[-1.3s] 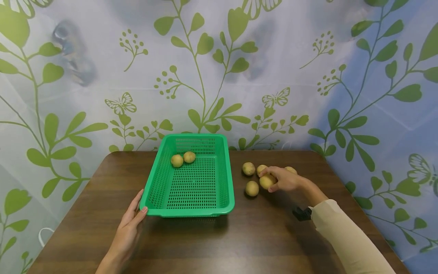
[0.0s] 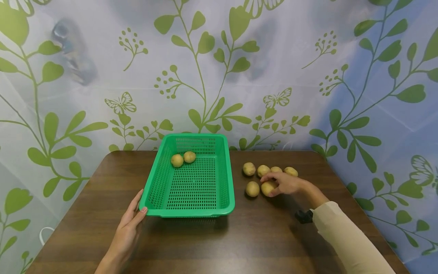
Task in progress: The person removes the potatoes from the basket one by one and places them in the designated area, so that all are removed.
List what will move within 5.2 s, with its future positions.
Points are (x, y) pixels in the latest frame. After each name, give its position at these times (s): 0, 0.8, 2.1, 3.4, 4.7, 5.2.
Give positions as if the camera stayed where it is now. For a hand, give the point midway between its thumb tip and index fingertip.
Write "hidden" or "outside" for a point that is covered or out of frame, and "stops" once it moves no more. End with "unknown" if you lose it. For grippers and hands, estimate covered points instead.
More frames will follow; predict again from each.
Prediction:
right hand: (268, 189) (264, 178) (245, 166) (218, 163) (193, 162) (190, 160)

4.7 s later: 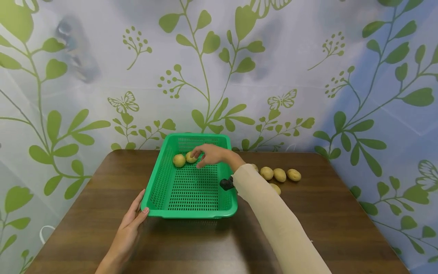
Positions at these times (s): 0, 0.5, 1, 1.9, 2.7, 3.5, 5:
yellow potato: (191, 158) (191, 158) (192, 157) (192, 162) (192, 168) (189, 164) (215, 160)
right hand: (196, 162) (192, 160) (191, 160) (193, 163) (193, 167) (189, 165) (214, 160)

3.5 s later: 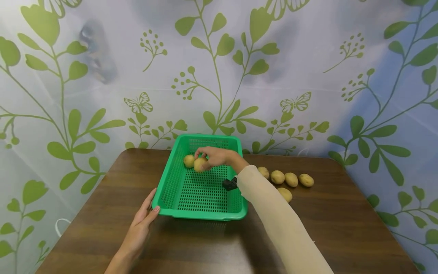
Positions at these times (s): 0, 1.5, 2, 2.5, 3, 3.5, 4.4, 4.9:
yellow potato: (200, 165) (226, 162) (231, 162) (240, 162) (253, 168) (274, 179) (300, 193) (303, 198)
right hand: (200, 166) (225, 162) (231, 162) (239, 163) (254, 168) (275, 179) (300, 192) (306, 197)

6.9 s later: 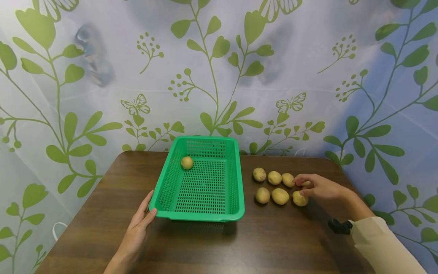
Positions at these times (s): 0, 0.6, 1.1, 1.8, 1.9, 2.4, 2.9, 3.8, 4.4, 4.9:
right hand: (299, 188) (288, 179) (273, 175) (263, 172) (261, 171) (251, 167) (236, 165) (207, 164) (195, 162) (192, 160)

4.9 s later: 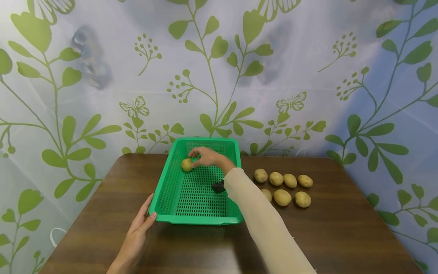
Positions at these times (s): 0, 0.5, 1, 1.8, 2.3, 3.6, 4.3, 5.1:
yellow potato: (187, 164) (187, 166) (190, 170) (187, 170) (194, 168) (213, 167) (224, 169) (237, 169)
right hand: (192, 161) (190, 166) (190, 170) (187, 170) (194, 169) (214, 168) (226, 168) (237, 169)

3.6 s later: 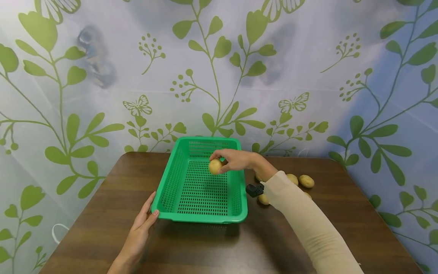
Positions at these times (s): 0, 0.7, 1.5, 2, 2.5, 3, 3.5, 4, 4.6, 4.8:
yellow potato: (216, 167) (226, 168) (239, 168) (247, 170) (256, 173) (264, 177) (275, 181) (286, 184) (294, 187) (299, 188)
right hand: (216, 168) (228, 168) (239, 168) (247, 169) (256, 173) (265, 177) (276, 180) (287, 183) (295, 186) (300, 186)

